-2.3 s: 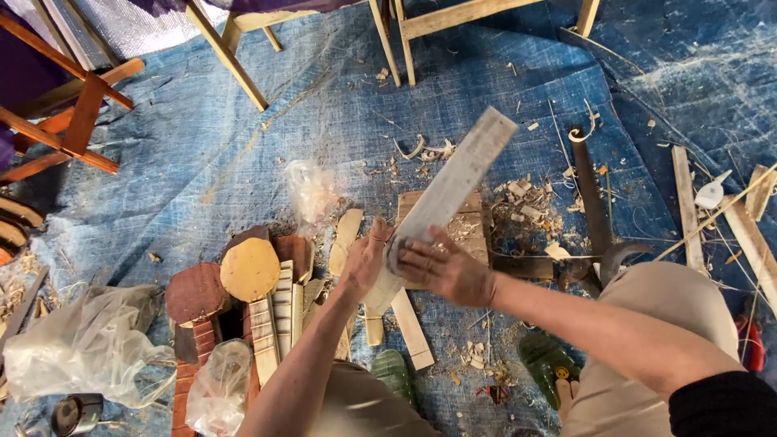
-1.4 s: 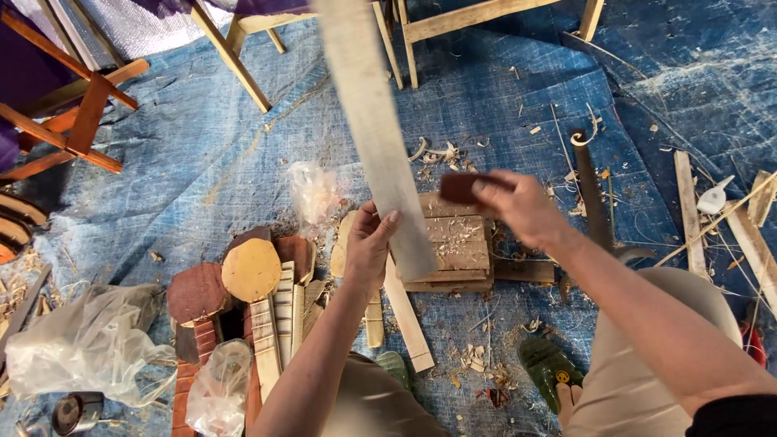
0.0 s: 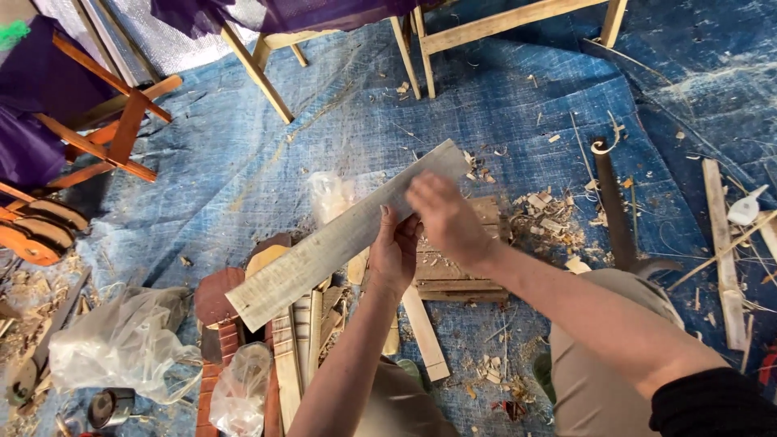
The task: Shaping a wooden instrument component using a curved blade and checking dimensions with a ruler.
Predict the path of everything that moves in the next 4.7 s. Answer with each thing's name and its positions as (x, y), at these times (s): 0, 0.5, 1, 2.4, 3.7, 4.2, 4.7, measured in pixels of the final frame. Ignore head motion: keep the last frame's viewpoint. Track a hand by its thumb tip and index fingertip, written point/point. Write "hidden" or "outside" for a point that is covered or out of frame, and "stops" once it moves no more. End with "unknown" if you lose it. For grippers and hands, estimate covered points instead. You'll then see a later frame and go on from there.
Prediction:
piece of sandpaper: (410, 194) (401, 197) (407, 188) (428, 171) (417, 188) stops
left hand: (384, 208)/(403, 200) (384, 205)/(404, 191) (381, 193)/(407, 179) (365, 194)/(391, 181) (376, 192)/(394, 180) (381, 193)/(400, 179) (385, 191)/(416, 180)
right hand: (417, 198)/(406, 193) (409, 211)/(396, 197) (414, 203)/(398, 193) (432, 192)/(420, 180) (426, 202)/(415, 193) stops

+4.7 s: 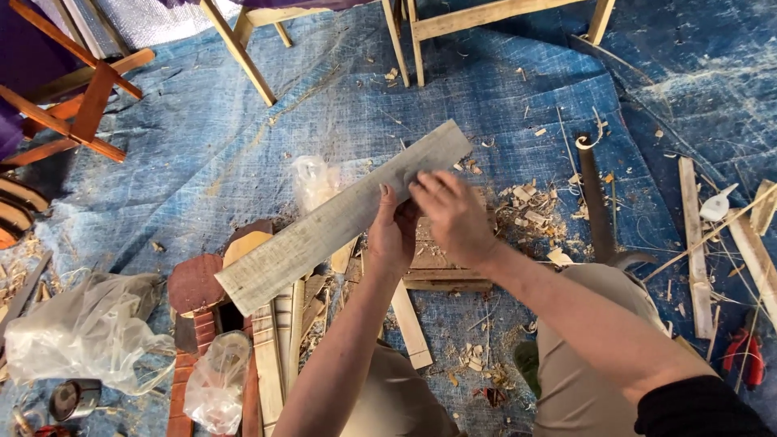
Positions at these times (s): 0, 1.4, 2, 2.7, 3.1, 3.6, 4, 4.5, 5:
piece of sandpaper: (413, 180) (438, 168) (421, 178) (410, 184) (439, 161) (448, 153) (445, 153) (418, 177) (410, 184)
left hand: (378, 181)/(408, 171) (390, 189)/(411, 179) (392, 190)/(412, 179) (385, 189)/(410, 177) (380, 190)/(402, 177) (378, 189)/(399, 178) (382, 190)/(394, 179) (377, 189)/(392, 181) (379, 189)/(398, 177)
right hand: (422, 195)/(411, 186) (440, 177)/(432, 169) (431, 186)/(418, 176) (412, 207)/(404, 191) (439, 174)/(428, 159) (449, 168)/(438, 150) (452, 166)/(439, 150) (430, 193)/(413, 181) (420, 208)/(407, 193)

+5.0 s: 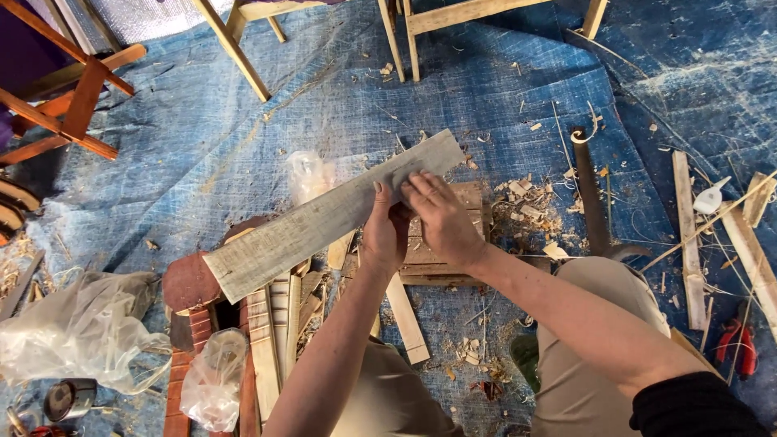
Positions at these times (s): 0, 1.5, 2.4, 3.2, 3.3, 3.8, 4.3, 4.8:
piece of sandpaper: (407, 178) (446, 147) (407, 180) (410, 178) (435, 157) (406, 179) (410, 178) (441, 156)
left hand: (375, 183)/(395, 172) (384, 188)/(412, 179) (369, 179)/(397, 168) (372, 182)/(392, 171) (375, 185)/(397, 171) (381, 185)/(408, 176) stops
right hand: (417, 203)/(404, 187) (454, 158)/(436, 149) (416, 201)/(401, 185) (424, 198)/(405, 181) (443, 172)/(428, 156) (416, 199)/(400, 184) (415, 196)/(399, 183) (453, 173)/(431, 159)

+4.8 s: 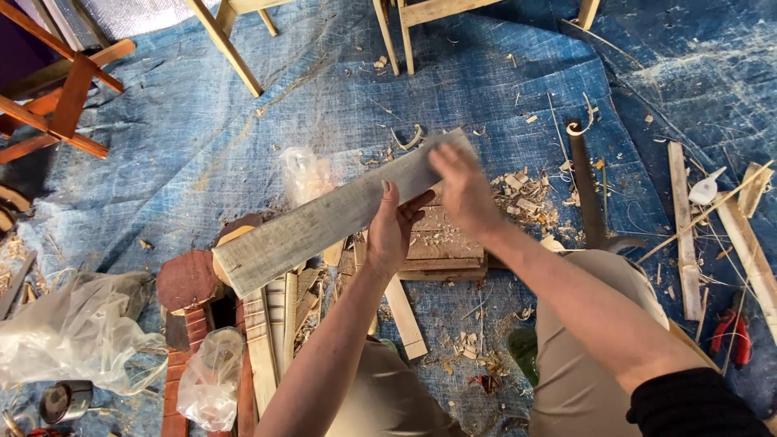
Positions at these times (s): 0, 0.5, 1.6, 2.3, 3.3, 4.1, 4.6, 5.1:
piece of sandpaper: (435, 151) (442, 145) (415, 162) (433, 150) (401, 181) (437, 150) (420, 171) (405, 182)
left hand: (382, 181)/(406, 174) (383, 184)/(411, 178) (377, 182)/(411, 176) (375, 183)/(402, 176) (368, 177)/(391, 165) (378, 183)/(404, 173) (371, 183)/(402, 174) (369, 179)/(386, 175)
right hand: (447, 167)/(425, 154) (453, 157)/(436, 137) (429, 176)/(411, 165) (428, 170)/(423, 146) (415, 204)/(400, 188) (446, 162)/(432, 148) (426, 184)/(411, 173) (418, 201)/(402, 186)

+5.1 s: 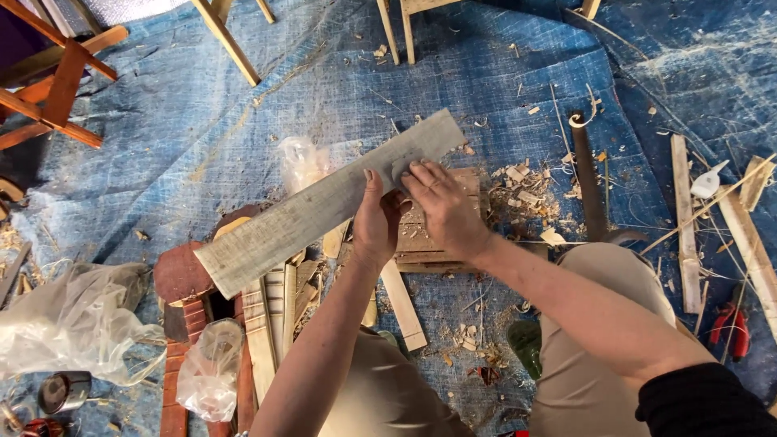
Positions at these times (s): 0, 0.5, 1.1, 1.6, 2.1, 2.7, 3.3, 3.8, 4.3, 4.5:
flat pale wooden slat: (330, 203) (332, 193) (321, 185) (412, 212) (431, 218) (436, 214) stops
piece of sandpaper: (406, 171) (465, 133) (469, 126) (451, 172) (454, 192) (451, 181) (436, 206) (439, 212) (442, 220) (442, 220)
thin bamboo stick: hidden hidden hidden hidden hidden hidden (325, 349) (325, 349) (337, 329) (337, 331)
left hand: (368, 168)/(386, 165) (375, 165)/(401, 166) (393, 201)/(385, 188) (434, 234)/(415, 225) (419, 221)/(414, 219) (462, 209)/(463, 219) (494, 243)/(483, 212) (435, 236)/(429, 200) (336, 398)/(329, 399) (343, 400)/(337, 399)
right hand: (419, 191)/(402, 176) (479, 149)/(456, 122) (496, 135)/(472, 119) (479, 174)/(447, 167) (473, 191)/(452, 187) (467, 187)/(452, 180) (442, 198)/(435, 184) (439, 232)/(433, 214) (525, 199)/(523, 182) (529, 200)/(526, 183)

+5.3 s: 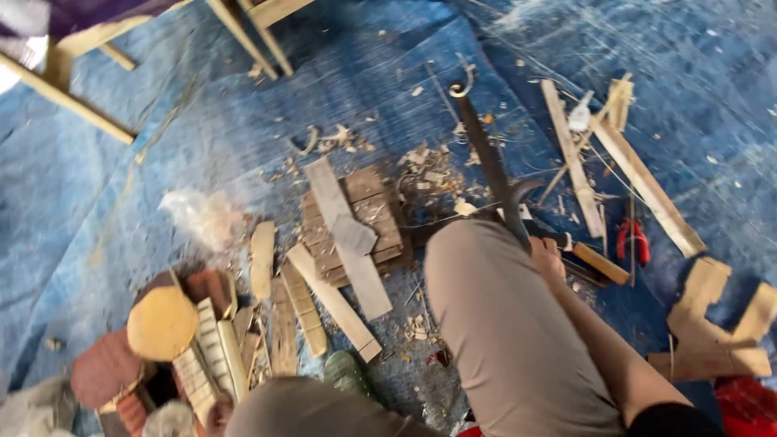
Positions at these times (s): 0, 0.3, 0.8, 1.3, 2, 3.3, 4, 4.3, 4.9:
thin bamboo stick: (231, 324) (200, 297) (349, 194) (308, 177) (300, 165) (310, 193) (305, 216) (307, 236) (306, 249)
curved billhook knife: (522, 237) (526, 242) (566, 209) (367, 293) (357, 283) (377, 246) (385, 241) (419, 188) (463, 161)
right hand: (532, 258)/(532, 242) (524, 255)/(539, 239) (552, 206)/(554, 191) (355, 298)/(346, 293) (331, 288)/(295, 249) (345, 243)/(310, 199) (351, 233)/(317, 187) (382, 170)/(356, 134) (421, 125)/(403, 79)

